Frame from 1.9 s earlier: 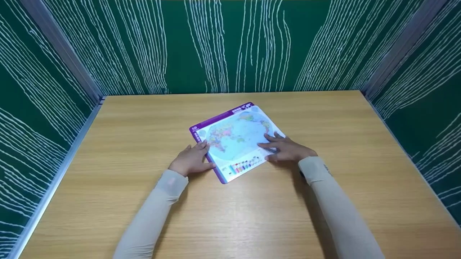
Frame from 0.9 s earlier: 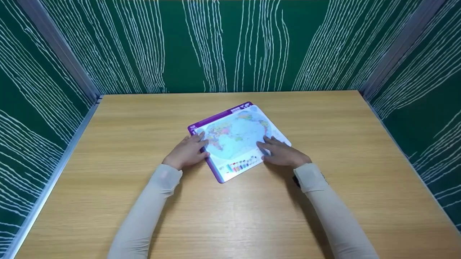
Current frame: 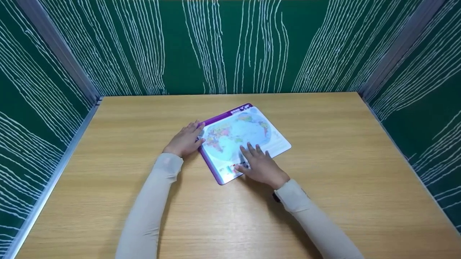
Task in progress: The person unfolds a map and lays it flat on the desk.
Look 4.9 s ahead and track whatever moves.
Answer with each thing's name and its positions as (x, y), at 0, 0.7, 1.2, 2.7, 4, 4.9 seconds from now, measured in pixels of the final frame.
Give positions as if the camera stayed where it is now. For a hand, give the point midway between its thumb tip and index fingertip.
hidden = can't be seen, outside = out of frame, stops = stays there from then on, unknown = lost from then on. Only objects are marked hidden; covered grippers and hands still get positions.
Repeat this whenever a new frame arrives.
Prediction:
left hand: (214, 130) (218, 131) (219, 134) (217, 138) (218, 145) (221, 148)
right hand: (248, 155) (233, 164) (233, 165) (237, 165) (245, 164) (253, 162)

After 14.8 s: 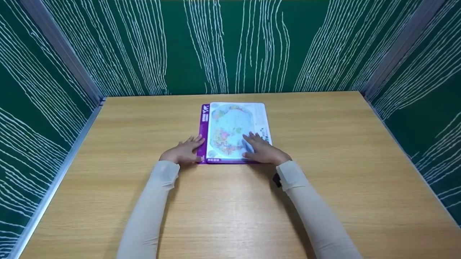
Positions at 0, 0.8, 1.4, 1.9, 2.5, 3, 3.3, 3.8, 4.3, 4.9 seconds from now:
right hand: (251, 143) (235, 141) (223, 145) (220, 146) unknown

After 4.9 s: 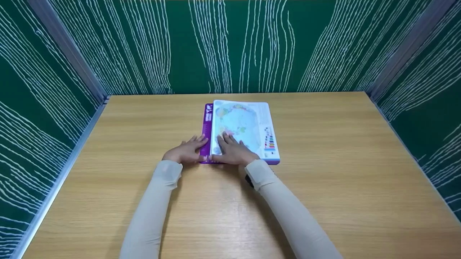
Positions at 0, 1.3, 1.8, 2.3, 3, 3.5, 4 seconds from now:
right hand: (223, 144) (231, 139) (235, 138) (240, 137) (245, 137) (249, 137) unknown

